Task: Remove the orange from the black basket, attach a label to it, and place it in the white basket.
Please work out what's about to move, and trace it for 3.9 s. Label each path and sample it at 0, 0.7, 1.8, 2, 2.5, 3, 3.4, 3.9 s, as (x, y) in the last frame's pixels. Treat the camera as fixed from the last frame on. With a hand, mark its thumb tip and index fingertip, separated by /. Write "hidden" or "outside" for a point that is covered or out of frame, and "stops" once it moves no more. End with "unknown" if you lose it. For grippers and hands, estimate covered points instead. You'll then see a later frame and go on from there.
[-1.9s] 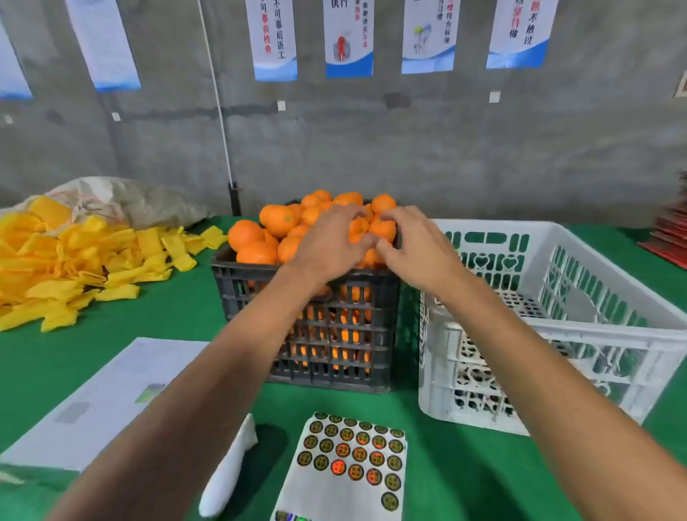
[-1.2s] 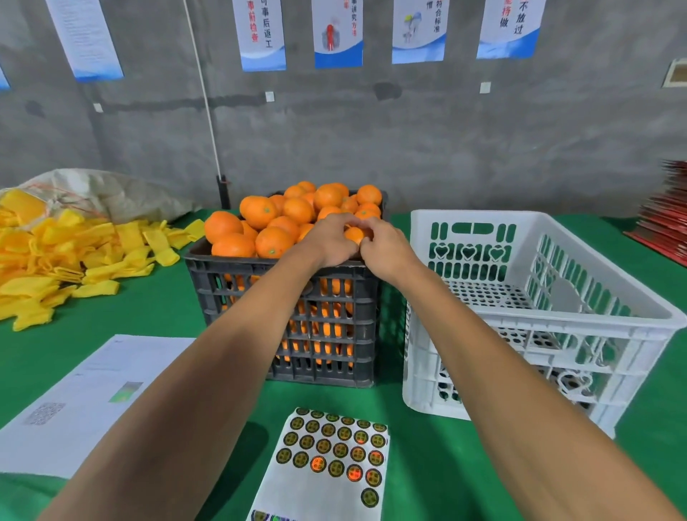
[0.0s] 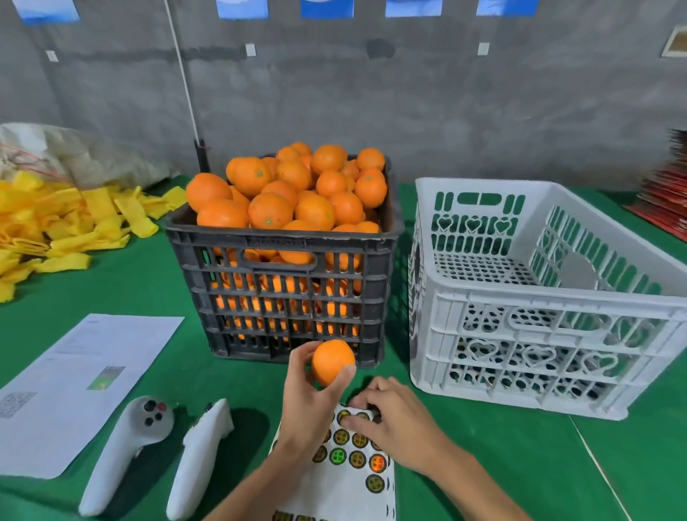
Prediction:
orange: (333, 362) (329, 361) (390, 256) (445, 213) (468, 242) (450, 274) stops
orange: hidden hidden hidden hidden hidden (345, 229) (333, 344) (324, 352)
left hand: (354, 368)/(327, 346) (349, 368)/(320, 345) (398, 296)/(359, 227) (411, 240)/(426, 179) (367, 249)/(352, 245) (362, 240)/(333, 191) (345, 351)/(326, 316) (330, 352)/(310, 325)
right hand: (339, 419)/(345, 397) (347, 394)/(359, 410) (368, 281)/(413, 232) (427, 216)/(454, 200) (457, 252)/(483, 216) (334, 373)/(332, 360) (315, 408)/(321, 398) (320, 392)/(329, 404)

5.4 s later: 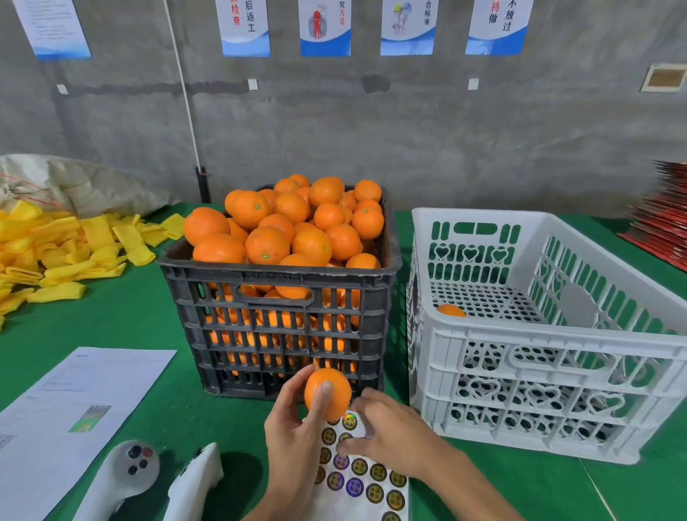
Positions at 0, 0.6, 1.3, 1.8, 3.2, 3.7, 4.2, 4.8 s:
orange: (327, 393) (324, 396) (321, 396) (320, 395) (320, 395) (321, 396) (321, 387) (462, 259)
sheet of round stickers: (360, 478) (355, 462) (360, 462) (357, 459) (370, 474) (353, 485) stops
left hand: (327, 389)/(316, 368) (320, 388)/(313, 370) (314, 385)/(309, 370) (311, 384)/(308, 372) (308, 383)/(305, 369) (311, 384)/(308, 369) (317, 382)/(309, 358) (314, 234)/(303, 213)
right hand: (334, 444)/(343, 414) (359, 425)/(346, 404) (347, 421)/(339, 417) (343, 428)/(337, 411) (348, 423)/(340, 416) (360, 387)/(355, 390) (338, 393)/(337, 353) (442, 283)/(487, 235)

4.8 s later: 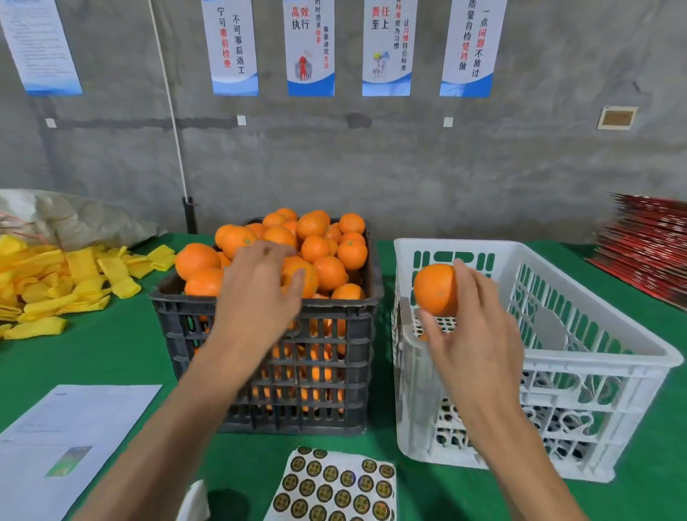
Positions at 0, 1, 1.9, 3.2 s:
orange: (205, 284) (334, 348) (341, 422) (386, 321)
left hand: (301, 268)/(290, 248) (354, 367)/(321, 321) (355, 437)/(332, 395) (405, 348)/(366, 295)
right hand: (420, 312)/(458, 268) (352, 473)/(374, 458) (352, 481)/(355, 462) (365, 346)/(402, 289)

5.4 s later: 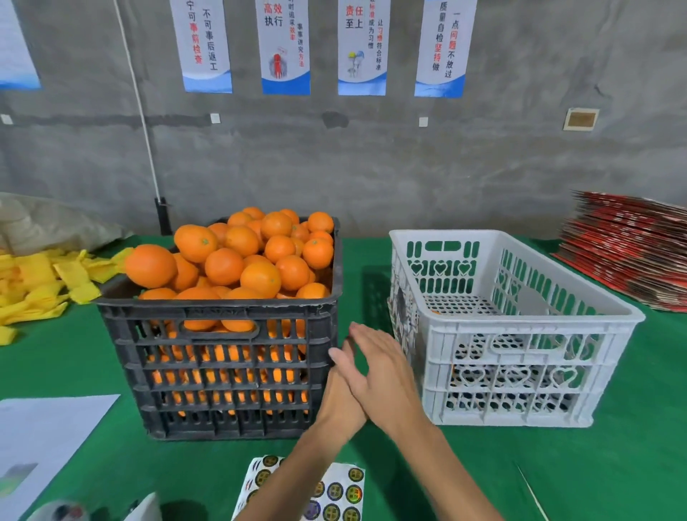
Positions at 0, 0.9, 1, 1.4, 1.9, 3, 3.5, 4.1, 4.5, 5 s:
sheet of round stickers: (322, 494) (322, 494) (322, 494) (322, 494) outside (376, 470) (380, 474) (380, 469) (378, 468) (367, 452)
round sticker label: hidden hidden hidden hidden hidden hidden hidden hidden (369, 422) (356, 315)
right hand: (332, 349)/(349, 324) (306, 351)/(327, 326) (316, 361)/(332, 336) (331, 424)/(325, 433) (300, 472)/(331, 463) (369, 397)/(372, 394) (372, 453)/(371, 420) (370, 439)/(367, 424) (374, 418)/(370, 425) (361, 306)/(356, 303)

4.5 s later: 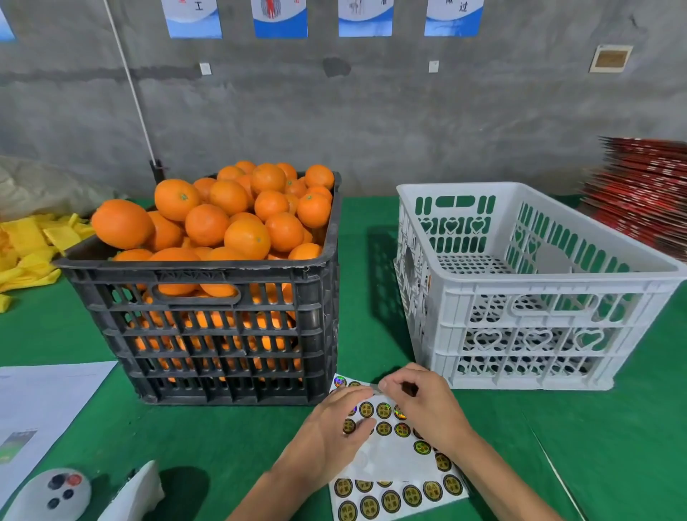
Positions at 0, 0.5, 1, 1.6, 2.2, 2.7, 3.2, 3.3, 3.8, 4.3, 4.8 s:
yellowish orange: (247, 238) (252, 227) (257, 215) (345, 211) (374, 215) (450, 256) (475, 241) stops
orange: (177, 200) (177, 200) (177, 200) (177, 200) (177, 200) (172, 193) (309, 213) (305, 214) (300, 218) stops
sheet of round stickers: (386, 438) (376, 433) stops
round sticker label: (377, 388) (361, 276) (365, 249) (370, 213) (379, 217) hidden hidden hidden hidden hidden hidden
left hand: (375, 414)/(377, 384) (305, 225)/(304, 212) (274, 231)/(252, 200) (361, 237)/(345, 184) (359, 232)/(351, 198) (230, 237)/(209, 201) (333, 229)/(316, 189) (332, 235)/(315, 193) (320, 238)/(302, 193) stops
right hand: (381, 383)/(377, 391) (368, 266)/(361, 263) (362, 259)/(364, 252) (378, 206)/(387, 185) (364, 219)/(382, 191) (467, 222)/(470, 208) (357, 383)/(359, 363) (357, 401)/(362, 375) (363, 396)/(366, 393) (362, 407)/(361, 393) (366, 395)/(362, 397)

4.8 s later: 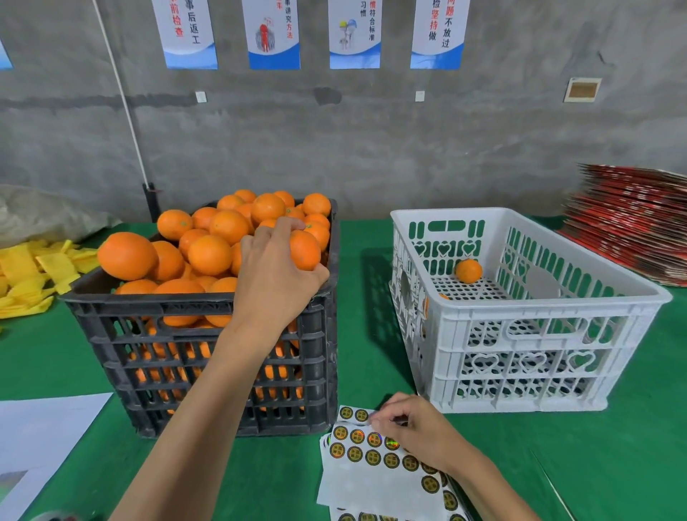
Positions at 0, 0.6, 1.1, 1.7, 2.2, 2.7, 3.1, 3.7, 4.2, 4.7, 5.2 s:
orange: (303, 249) (308, 247) (314, 248) (441, 258) (542, 329) stops
orange: (209, 255) (209, 255) (209, 255) (213, 244) (296, 242) (295, 244) (292, 244) (301, 247) (345, 233) (457, 253) (501, 298)
orange: hidden hidden hidden hidden hidden hidden hidden (238, 256) (238, 256) (276, 232) (297, 248)
round sticker label: (372, 419) (370, 289) hidden hidden hidden hidden hidden hidden hidden hidden hidden
left hand: (320, 266)/(302, 223) (334, 256)/(306, 216) (333, 264)/(319, 215) (234, 261)/(207, 228) (323, 255)/(291, 226) (320, 260)/(290, 230) (317, 258)/(287, 227) (325, 266)/(303, 225) (327, 268)/(336, 212) (304, 266)/(297, 222) (309, 271)/(299, 227)
right hand: (368, 422)/(364, 424) (377, 291)/(374, 296) (317, 238)/(320, 245) (432, 268)/(448, 237) (400, 316)/(388, 303) (343, 430)/(346, 412) (353, 422)/(362, 443) (364, 264)/(359, 264) (312, 244)/(355, 219) (456, 271)/(456, 237) (386, 320)/(374, 312)

